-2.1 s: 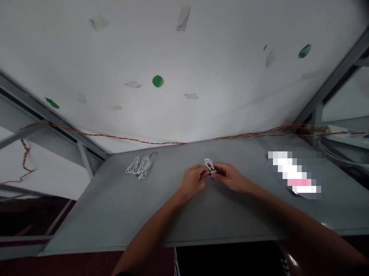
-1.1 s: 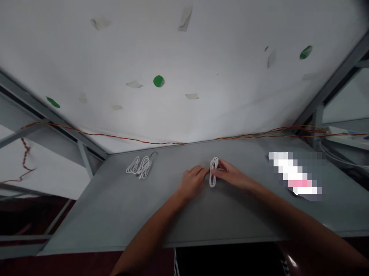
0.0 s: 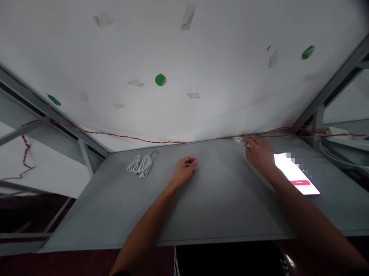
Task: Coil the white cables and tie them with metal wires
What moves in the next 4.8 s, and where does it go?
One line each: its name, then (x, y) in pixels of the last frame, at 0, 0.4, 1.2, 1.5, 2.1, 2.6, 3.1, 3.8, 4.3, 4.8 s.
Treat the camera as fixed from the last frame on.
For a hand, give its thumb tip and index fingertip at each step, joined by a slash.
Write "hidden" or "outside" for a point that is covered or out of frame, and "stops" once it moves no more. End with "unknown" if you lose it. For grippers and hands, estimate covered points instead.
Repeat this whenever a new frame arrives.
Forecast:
white cable bundle with tie: (240, 141) (254, 143) (257, 147) stops
white cable: (145, 166) (140, 168) (204, 166) (207, 166) (206, 167) (203, 166) (206, 161) (202, 165) (203, 167) (207, 165)
left hand: (198, 161)/(198, 162) (156, 158)/(152, 155) (192, 162)/(194, 160) (202, 166)/(200, 163) (201, 166)/(200, 168) (199, 165)/(198, 164) (200, 161)/(195, 162) (197, 161)/(195, 159) (202, 163)/(200, 162) (199, 163)/(200, 163)
right hand: (248, 147)/(243, 140) (259, 147)/(257, 146) (216, 168)/(211, 164) (216, 168)/(215, 169) (217, 170)/(211, 173) (218, 170)/(212, 172) (224, 157)/(222, 153) (226, 153)/(224, 152) (213, 174)/(209, 174) (225, 153)/(225, 156)

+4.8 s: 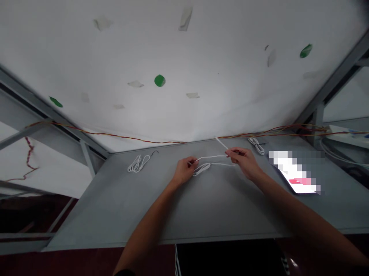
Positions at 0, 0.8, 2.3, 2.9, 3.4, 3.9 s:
white cable: (206, 164) (204, 162) (200, 163) (212, 171) (210, 170) (207, 167)
left hand: (199, 163)/(200, 163) (199, 158)/(203, 158) (120, 156)/(127, 153) (185, 164)/(182, 167) (216, 175)/(208, 166) (212, 175)/(215, 171)
right hand: (225, 152)/(225, 155) (218, 162)/(211, 158) (294, 131)/(299, 131) (239, 155)/(241, 157) (213, 167)/(216, 169) (209, 170)/(208, 171)

